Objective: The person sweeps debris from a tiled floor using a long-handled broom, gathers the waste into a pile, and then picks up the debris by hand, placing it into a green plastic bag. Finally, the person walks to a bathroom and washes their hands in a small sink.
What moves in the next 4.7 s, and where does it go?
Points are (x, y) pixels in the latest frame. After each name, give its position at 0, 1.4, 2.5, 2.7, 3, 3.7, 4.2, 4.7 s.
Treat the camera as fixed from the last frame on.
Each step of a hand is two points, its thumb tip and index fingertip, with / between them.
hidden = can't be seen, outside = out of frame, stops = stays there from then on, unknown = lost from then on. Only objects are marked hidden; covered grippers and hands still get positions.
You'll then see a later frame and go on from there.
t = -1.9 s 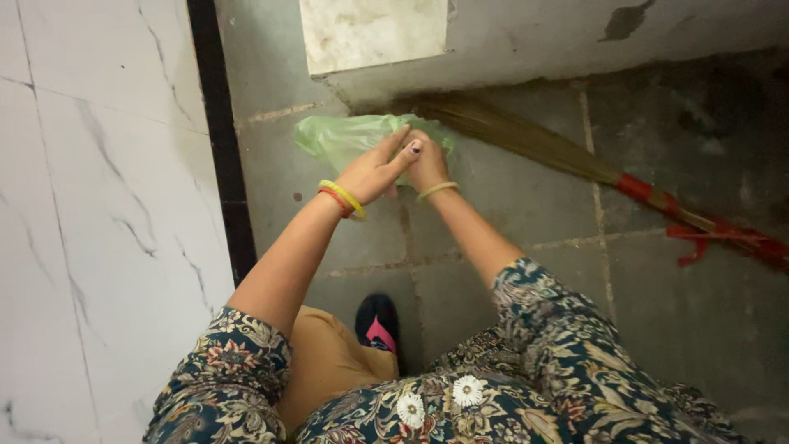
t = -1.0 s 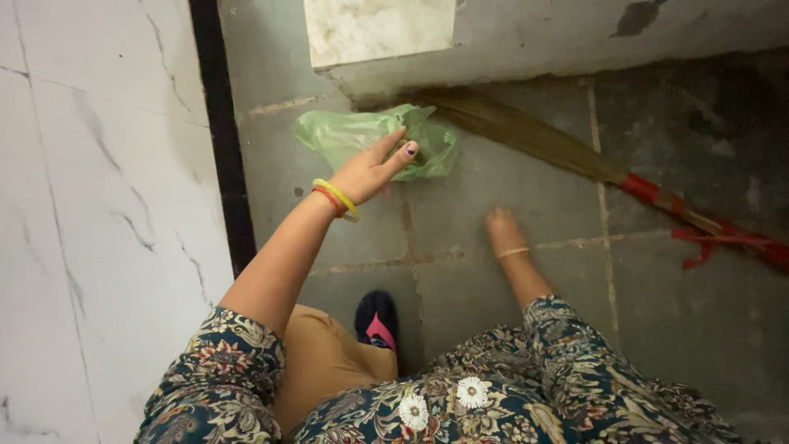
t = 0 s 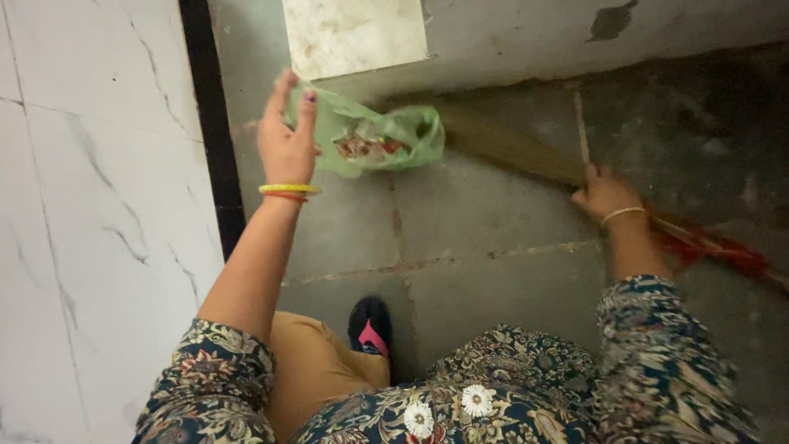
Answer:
green plastic bag: (367, 133) (552, 116) (611, 91) stops
grass broom with red ties and blue handle: (604, 195) (720, 239) (753, 339) outside outside outside stops
left hand: (308, 92)/(287, 69) outside (525, 249)/(541, 255) outside/(759, 427) unknown
right hand: (579, 191)/(593, 166) (690, 242)/(707, 214) outside outside outside unknown

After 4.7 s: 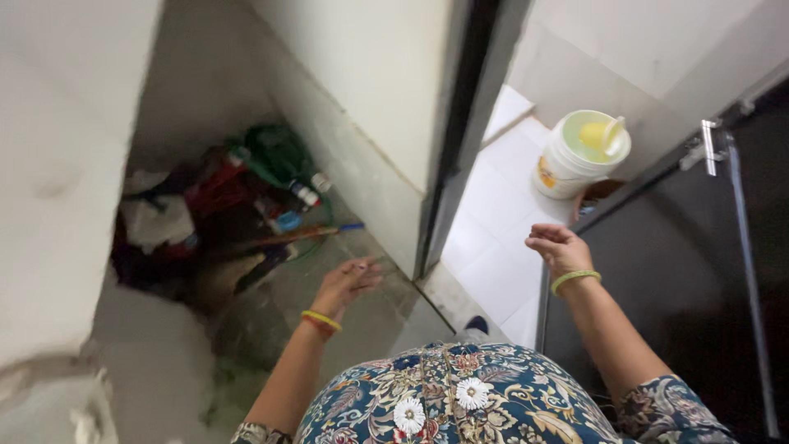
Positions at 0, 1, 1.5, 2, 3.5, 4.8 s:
left hand: (360, 269)/(372, 263) (689, 87)/(687, 94) (764, 1)/(760, 21) (784, 9)/(784, 26) outside outside
right hand: (530, 242)/(534, 228) (671, 172)/(662, 171) (688, 78)/(702, 74) (741, 73)/(755, 75) outside outside

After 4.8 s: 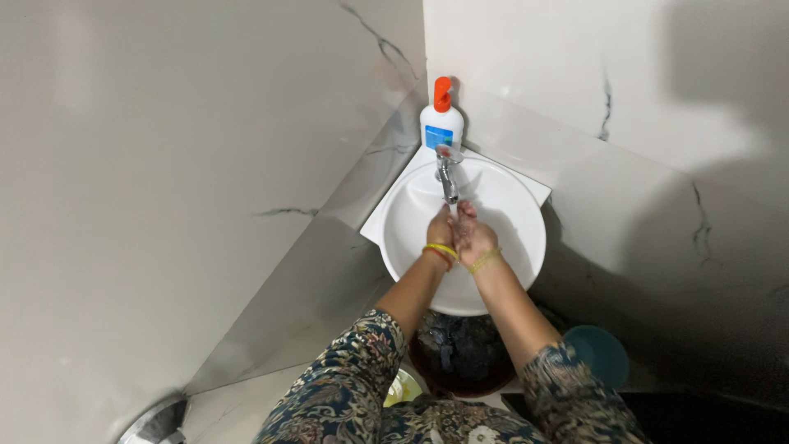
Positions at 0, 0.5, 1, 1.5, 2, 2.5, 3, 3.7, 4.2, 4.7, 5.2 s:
left hand: (448, 208)/(459, 210) (448, 206)/(461, 212) (441, 206)/(438, 206) (438, 209)/(447, 217) (445, 208)/(463, 210) (444, 208)/(452, 211) (452, 211)/(458, 211) (443, 205)/(450, 217) (402, 186)/(426, 198) (434, 280)/(435, 278) outside
right hand: (464, 211)/(464, 214) (456, 237)/(456, 222) (445, 238)/(445, 227) (445, 225)/(438, 213) (452, 206)/(447, 211) (454, 220)/(455, 212) (460, 210)/(456, 208) (457, 180)/(457, 168) (421, 246)/(412, 220) (417, 312)/(428, 301) outside

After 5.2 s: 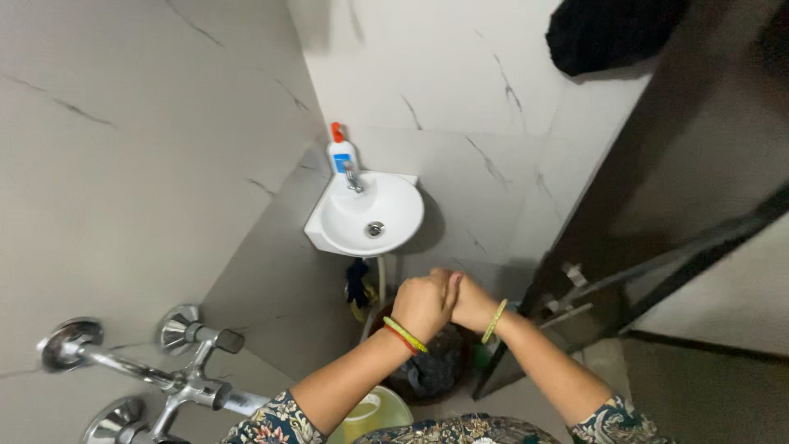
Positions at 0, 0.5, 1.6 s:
left hand: (459, 278)/(446, 284) (775, 329)/(756, 321) outside
right hand: (430, 303)/(437, 294) (723, 338)/(700, 303) outside

